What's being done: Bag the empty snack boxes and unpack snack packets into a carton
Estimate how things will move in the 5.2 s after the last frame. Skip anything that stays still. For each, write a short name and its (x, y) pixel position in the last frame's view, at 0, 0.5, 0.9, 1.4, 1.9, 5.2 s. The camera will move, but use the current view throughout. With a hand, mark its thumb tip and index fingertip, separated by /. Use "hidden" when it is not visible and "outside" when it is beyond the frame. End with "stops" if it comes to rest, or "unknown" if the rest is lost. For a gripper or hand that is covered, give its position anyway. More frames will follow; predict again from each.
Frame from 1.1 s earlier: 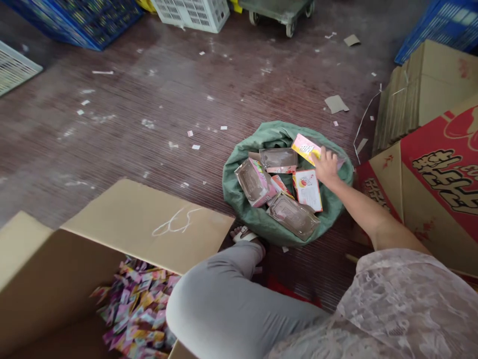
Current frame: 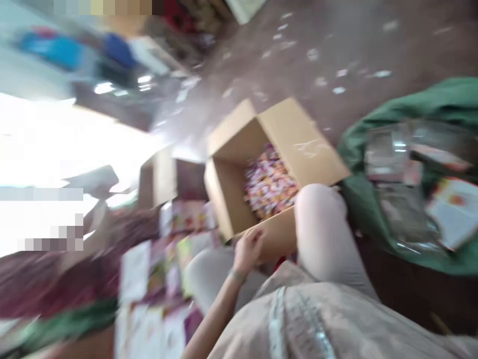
purple passion fruit snack box: (179, 329) (179, 329) (173, 350) (184, 345) (97, 342) (198, 183)
left hand: (264, 238)/(266, 236) (133, 321)/(110, 355) (211, 331)/(181, 328) (204, 346)/(178, 334) (131, 304)/(141, 289) (197, 181)/(208, 179)

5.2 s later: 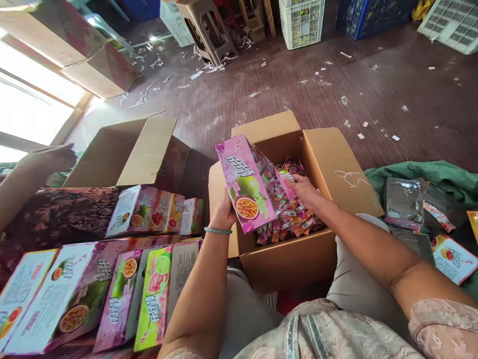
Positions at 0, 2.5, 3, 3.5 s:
purple passion fruit snack box: (249, 182) (322, 196) hidden hidden
right hand: (277, 181)/(283, 184) (327, 253)/(337, 176) unknown

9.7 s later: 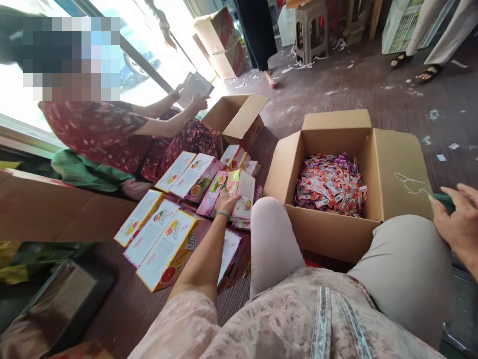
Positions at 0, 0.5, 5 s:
green and pink snack box: (240, 194) (328, 161) outside
left hand: (243, 195)/(229, 190) (316, 168)/(300, 134) unknown
right hand: (432, 197)/(439, 188) (357, 152)/(335, 153) (446, 149)/outside

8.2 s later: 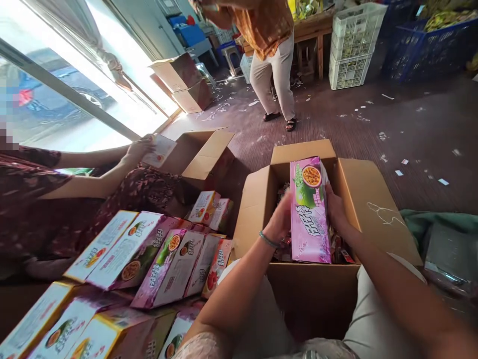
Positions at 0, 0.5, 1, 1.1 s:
purple passion fruit snack box: (309, 209) (298, 236) (293, 229) (298, 222)

